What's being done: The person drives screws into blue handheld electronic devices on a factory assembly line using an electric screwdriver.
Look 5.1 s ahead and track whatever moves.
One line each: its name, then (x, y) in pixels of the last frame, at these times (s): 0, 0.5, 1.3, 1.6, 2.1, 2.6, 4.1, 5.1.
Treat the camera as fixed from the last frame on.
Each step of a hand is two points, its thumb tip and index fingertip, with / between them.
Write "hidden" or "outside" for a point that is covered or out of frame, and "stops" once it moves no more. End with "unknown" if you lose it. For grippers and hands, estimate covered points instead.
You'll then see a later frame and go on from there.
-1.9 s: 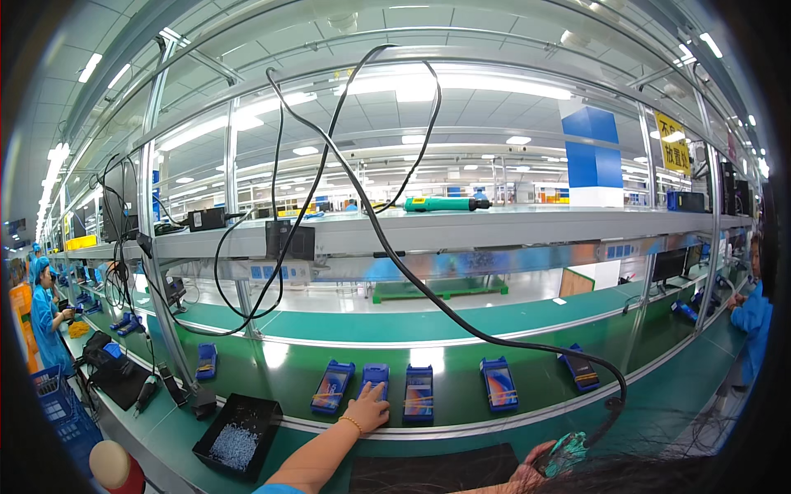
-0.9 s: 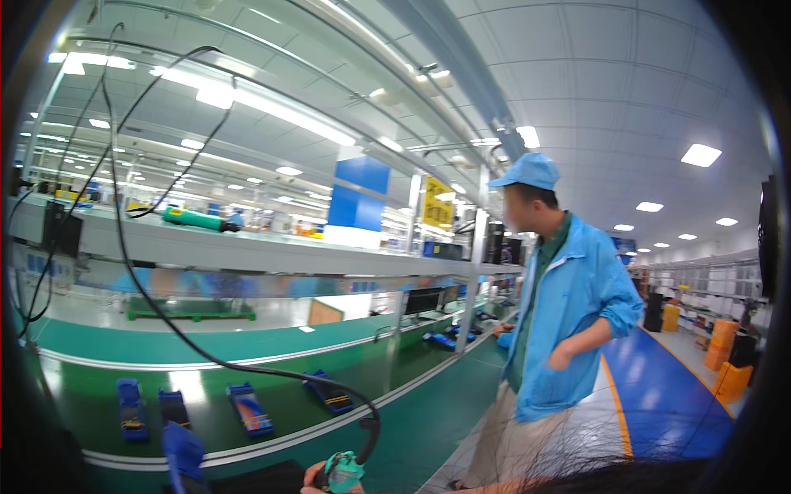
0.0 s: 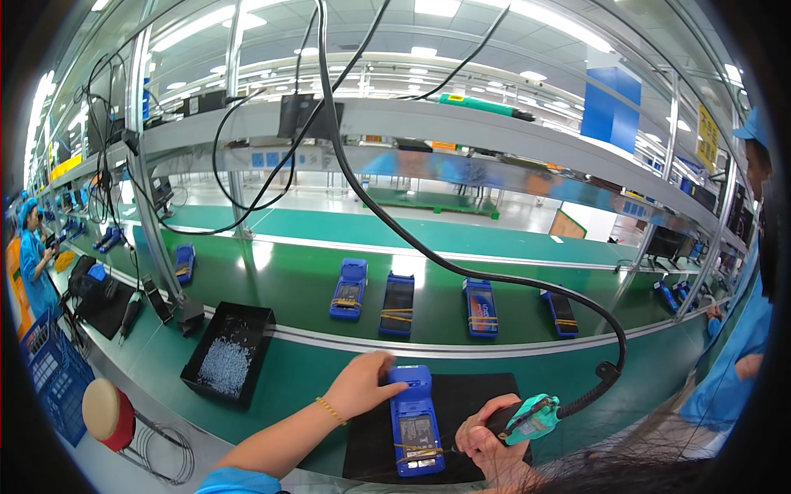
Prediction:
teal corded electric screwdriver: (522, 420) (501, 415) (463, 420) (458, 425) (456, 428) (455, 425) (501, 410) (499, 413)
left hand: (405, 398)/(390, 376) (400, 450)/(427, 388) (402, 440)/(429, 389) unknown
right hand: (475, 429)/(489, 412) (451, 421)/(466, 405) (407, 430)/(426, 413) (405, 434)/(423, 414) (397, 439)/(414, 419) (397, 435)/(416, 416) (447, 419)/(471, 399) (447, 421)/(470, 402)

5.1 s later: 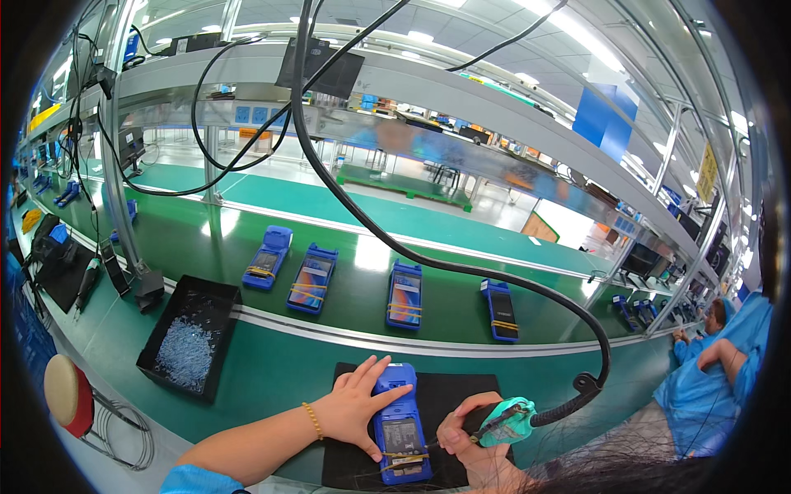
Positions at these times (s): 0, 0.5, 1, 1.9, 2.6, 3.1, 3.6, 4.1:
teal corded electric screwdriver: (499, 422) (501, 425) (502, 428) (501, 423) (497, 430) (502, 429) (477, 452) (461, 469)
right hand: (444, 430)/(467, 409) (443, 432)/(467, 415) (442, 434)/(465, 419) (442, 433)/(463, 412) (439, 437)/(462, 419) (438, 438)/(462, 420) (428, 464)/(433, 438) (425, 465)/(435, 438)

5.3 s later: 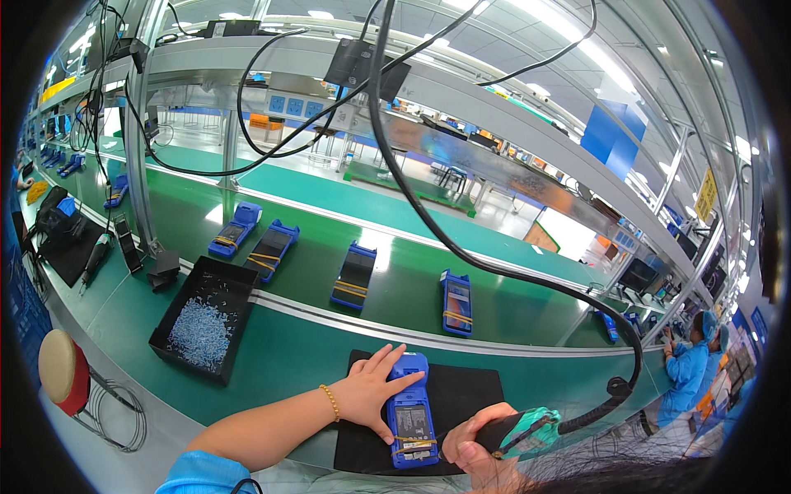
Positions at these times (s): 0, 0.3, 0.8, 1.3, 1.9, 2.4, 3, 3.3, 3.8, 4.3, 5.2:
teal corded electric screwdriver: (528, 432) (542, 427) (556, 430) (526, 432) (509, 440) (511, 441) (520, 439) (548, 432) (560, 435) (564, 419) (591, 411)
blue handheld terminal: hidden (414, 414) (419, 412) (421, 411) (421, 411) (419, 411) (417, 411) (422, 411) (424, 410) (431, 417) (426, 404)

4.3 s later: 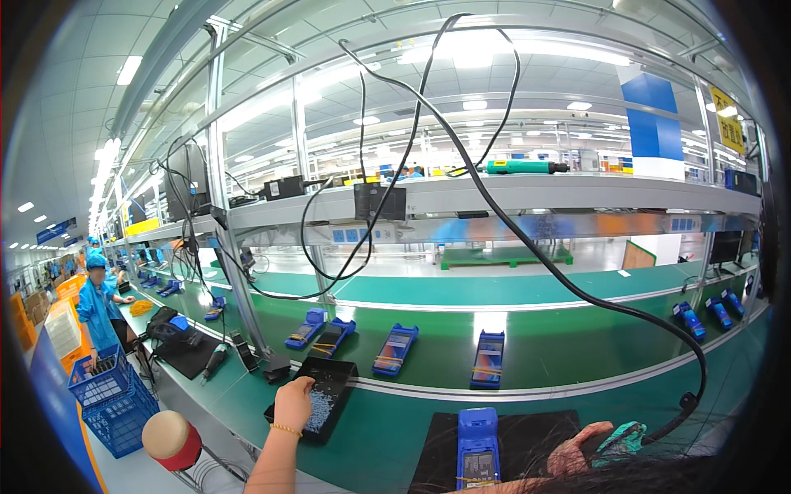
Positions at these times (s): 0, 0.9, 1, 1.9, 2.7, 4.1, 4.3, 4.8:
teal corded electric screwdriver: (615, 442) (640, 428) (642, 423) (576, 427) (572, 432) (601, 421) (601, 403) (582, 411)
blue handheld terminal: (478, 451) (474, 440) (472, 431) (411, 335) stops
blue handheld terminal: (331, 338) (331, 338) (331, 338) (316, 331) (430, 376) (511, 408) stops
blue handheld terminal: (395, 351) (395, 351) (395, 351) (395, 351) (395, 351) (522, 426) (536, 434) (528, 440)
blue handheld terminal: (488, 359) (488, 359) (488, 359) (488, 359) (488, 359) (488, 359) (488, 359) (437, 350)
left hand: (313, 391)/(317, 385) (481, 487)/(494, 460) (474, 469)/(484, 446) (319, 356)/(302, 332) (415, 389)/(432, 395) (501, 428)/(515, 428) (518, 445)/(526, 423) (443, 375)/(421, 348)
right hand: (561, 451)/(576, 435) (587, 446)/(603, 417) (591, 438)/(605, 414) (547, 415)/(566, 402) (546, 414)/(564, 403) (580, 399)/(595, 395) (584, 392)/(599, 388) (568, 404)/(583, 395)

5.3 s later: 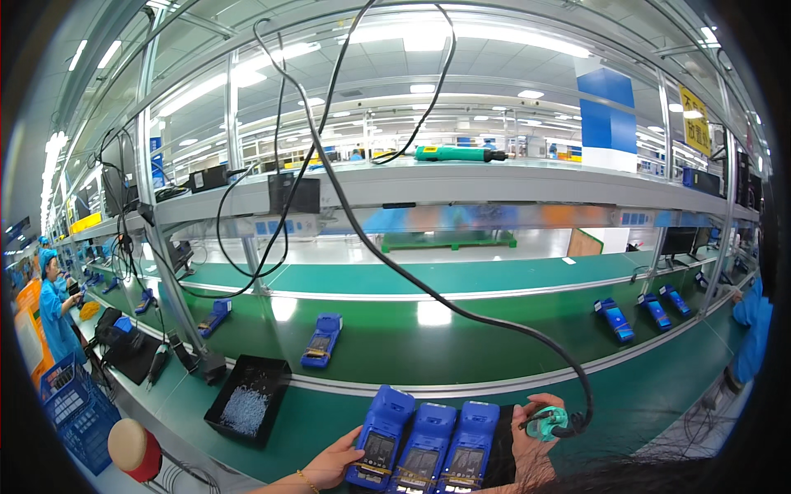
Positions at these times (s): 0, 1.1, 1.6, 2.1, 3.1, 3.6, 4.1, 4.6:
teal corded electric screwdriver: (544, 424) (383, 428) (377, 430) (382, 436) (419, 429) (428, 442) (425, 453) (427, 454)
blue handheld terminal: (379, 438) (365, 450) (329, 439) (377, 451) (351, 444) stops
left hand: (362, 449)/(375, 431) (373, 484)/(375, 469) outside/(352, 460) outside/(387, 470) outside/(363, 464) stops
right hand: (513, 410)/(532, 400) (339, 442)/(350, 424) (336, 445)/(348, 424) (344, 447)/(356, 430) (374, 445)/(389, 423) (381, 455)/(395, 434) (376, 462)/(392, 446) (376, 462)/(391, 448)

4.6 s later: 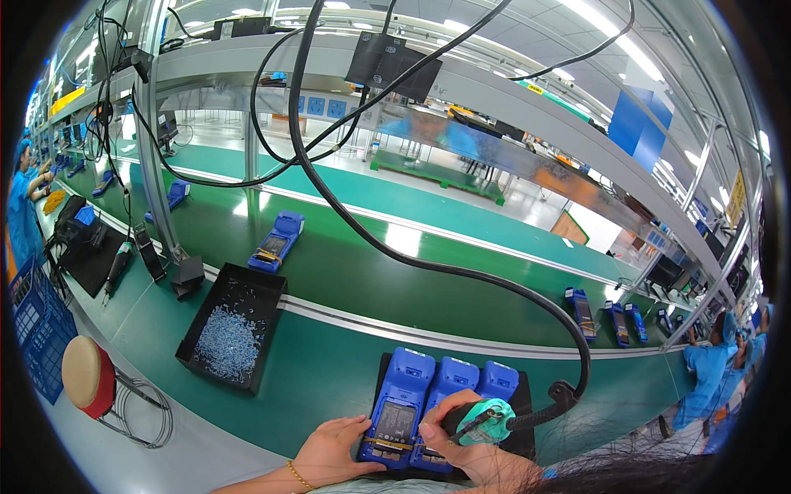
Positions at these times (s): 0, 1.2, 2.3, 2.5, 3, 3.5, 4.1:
teal corded electric screwdriver: (480, 422) (494, 415) (511, 420) (527, 419) stops
left hand: (383, 468)/(367, 422) (365, 452)/(369, 420) (364, 442)/(369, 419) (364, 433)/(358, 421) (357, 429)/(345, 430) (357, 436)/(342, 424) (360, 454)/(344, 419)
right hand: (418, 429)/(437, 414) (435, 422)/(456, 403) (449, 427)/(471, 411) (471, 425)/(494, 409) (475, 428)/(495, 412) stops

